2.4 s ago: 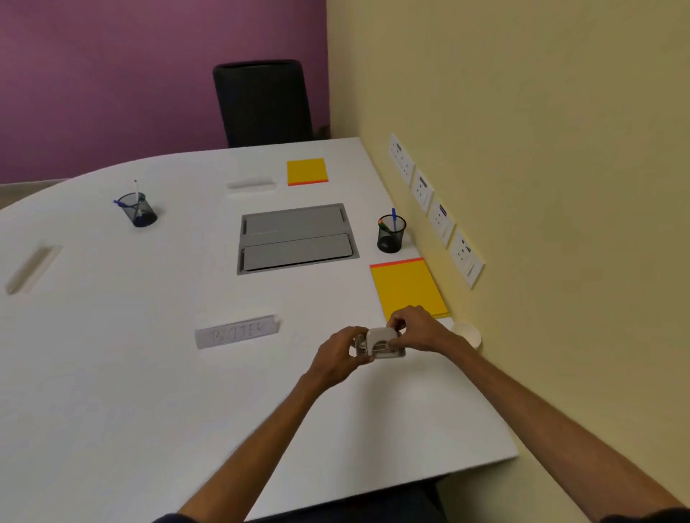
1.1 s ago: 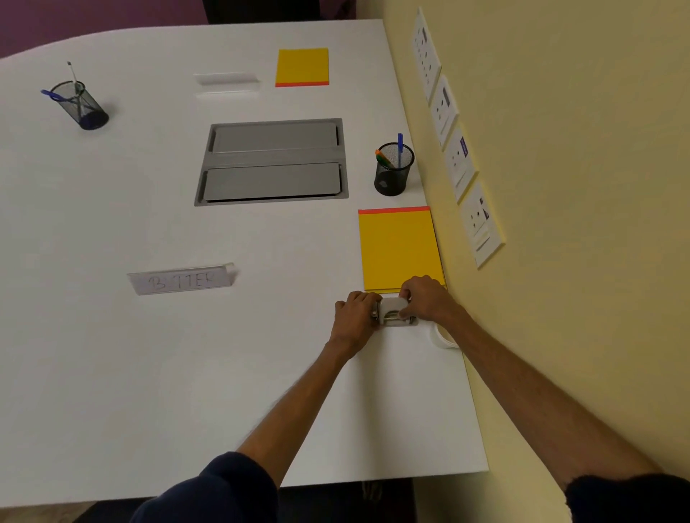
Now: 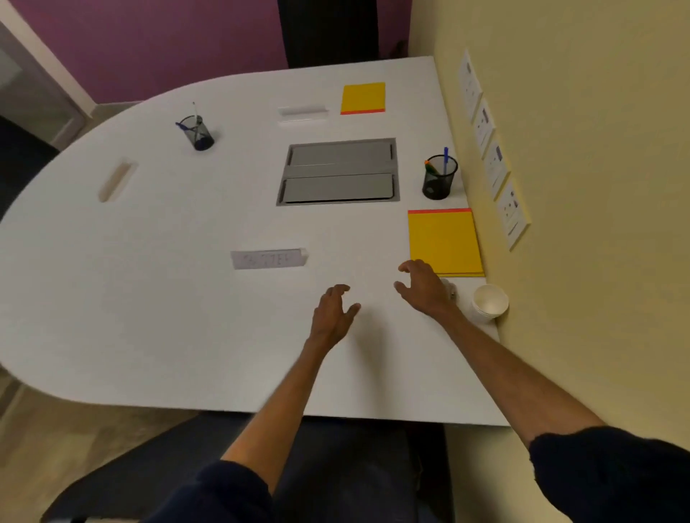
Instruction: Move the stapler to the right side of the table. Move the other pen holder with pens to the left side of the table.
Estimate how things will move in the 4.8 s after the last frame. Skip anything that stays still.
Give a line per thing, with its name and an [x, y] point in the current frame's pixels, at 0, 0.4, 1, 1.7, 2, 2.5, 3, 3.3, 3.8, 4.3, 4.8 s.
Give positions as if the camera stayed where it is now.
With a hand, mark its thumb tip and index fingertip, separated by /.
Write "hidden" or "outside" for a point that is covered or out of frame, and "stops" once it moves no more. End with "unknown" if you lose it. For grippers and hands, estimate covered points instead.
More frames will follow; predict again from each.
left hand: [357, 304]/[346, 288] [278, 312]/[267, 299] [126, 361]/[117, 348] outside outside outside outside outside outside outside outside
right hand: [398, 283]/[403, 270] [322, 285]/[326, 272] [161, 323]/[172, 307] outside outside outside outside outside outside outside outside

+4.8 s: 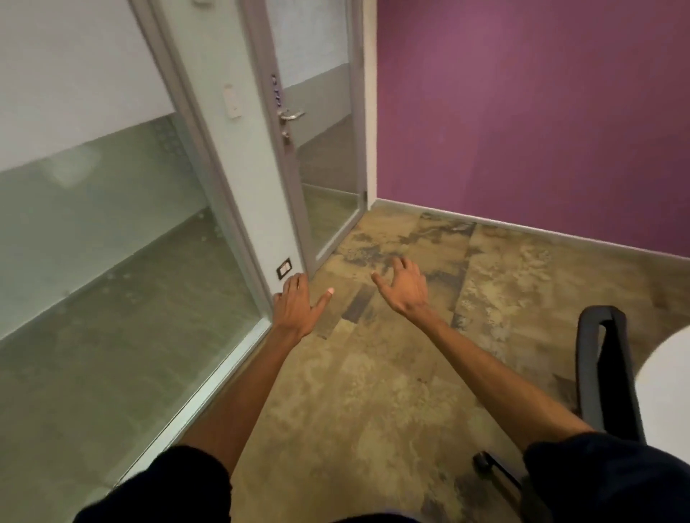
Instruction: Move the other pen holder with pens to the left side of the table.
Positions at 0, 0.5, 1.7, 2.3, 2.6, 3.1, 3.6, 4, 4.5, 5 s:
left hand: [329, 288]/[308, 276] [442, 209]/[432, 212] outside outside outside outside outside outside outside outside
right hand: [375, 274]/[389, 261] [488, 202]/[494, 205] outside outside outside outside outside outside outside outside

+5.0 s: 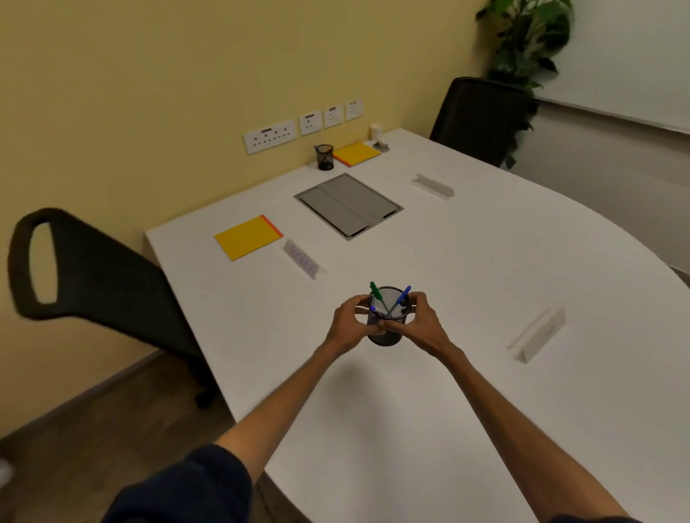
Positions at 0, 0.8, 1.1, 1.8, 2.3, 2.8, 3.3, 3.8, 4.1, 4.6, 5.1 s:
black mesh pen holder with green and blue pens: [388, 315] [193, 395] [76, 441] outside outside outside [43, 165] [140, 173] [168, 170] [202, 160] [222, 161]
left hand: [387, 330]/[372, 300] [198, 423]/[161, 393] [75, 475]/[29, 450] outside outside outside [32, 168]/[28, 152] [133, 178]/[136, 164] [162, 178]/[166, 163] [195, 168]/[202, 153] [217, 169]/[224, 156]
right hand: [382, 325]/[403, 301] [183, 417]/[198, 369] [48, 480]/[73, 415] outside outside outside [26, 162]/[55, 150] [131, 173]/[153, 165] [158, 172]/[180, 164] [193, 163]/[217, 159] [214, 167]/[238, 163]

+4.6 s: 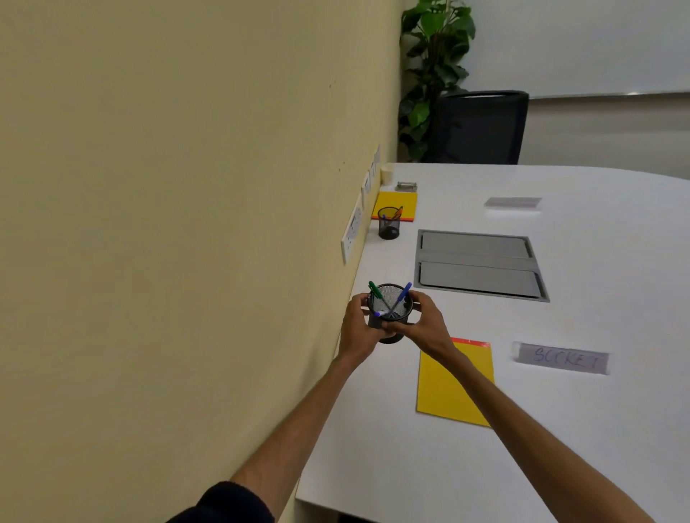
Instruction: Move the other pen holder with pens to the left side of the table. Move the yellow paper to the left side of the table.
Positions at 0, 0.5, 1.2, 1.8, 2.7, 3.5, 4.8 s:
black mesh pen holder with green and blue pens: [390, 312] [392, 295] [387, 268] [382, 263] stops
yellow paper pad with red strip: [455, 381] [455, 381] [455, 381] [455, 381] [455, 381] [455, 381] [449, 358]
left hand: [394, 331]/[371, 301] [395, 312]/[376, 285] [389, 279]/[377, 264] [381, 276]/[374, 261] [413, 312]/[403, 302] [445, 385]/[421, 365] [426, 362]/[412, 344]
right hand: [384, 326]/[403, 296] [389, 310]/[406, 284] [391, 282]/[397, 265] [386, 275]/[393, 256] [449, 308]/[447, 300] [486, 396]/[500, 385] [466, 372]/[481, 373]

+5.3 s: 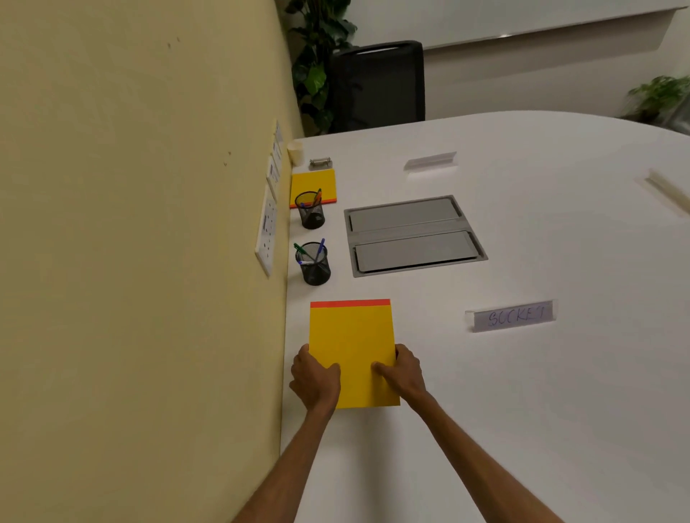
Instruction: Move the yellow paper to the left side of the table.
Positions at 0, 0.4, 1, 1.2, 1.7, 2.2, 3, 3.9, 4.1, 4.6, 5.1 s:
yellow paper pad with red strip: [353, 353] [333, 381] [327, 387] [327, 387] [319, 385] [317, 384] [318, 409] [318, 409] [318, 409] hidden hidden
left hand: [337, 365]/[308, 348] [329, 401]/[290, 377] [318, 406]/[307, 376] [330, 409]/[319, 380] [332, 409]/[311, 377] [330, 409]/[312, 382] [358, 368]/[340, 346] [540, 314]/[505, 273] [628, 333]/[588, 286] outside unknown
right hand: [374, 362]/[389, 351] [356, 388]/[367, 377] [348, 396]/[363, 381] [347, 398]/[364, 377] [340, 397]/[357, 376] [343, 399]/[345, 376] [396, 348]/[402, 330] [638, 309]/[647, 282] outside outside unknown

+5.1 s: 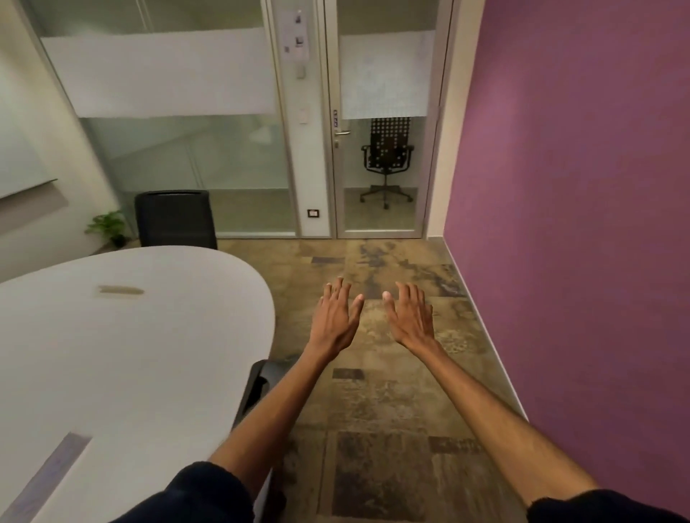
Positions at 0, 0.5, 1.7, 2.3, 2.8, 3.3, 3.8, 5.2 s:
left hand: [361, 296]/[347, 282] [409, 284]/[390, 270] [355, 219]/[335, 212] [331, 190]/[317, 186] [293, 176]/[279, 176] [261, 175]/[246, 174] [225, 166]/[212, 166] [92, 179]/[75, 185]
right hand: [387, 294]/[398, 285] [444, 274]/[451, 266] [370, 213]/[375, 206] [344, 185]/[346, 182] [306, 176]/[307, 173] [266, 172]/[266, 171] [228, 162]/[226, 161] [91, 176]/[85, 177]

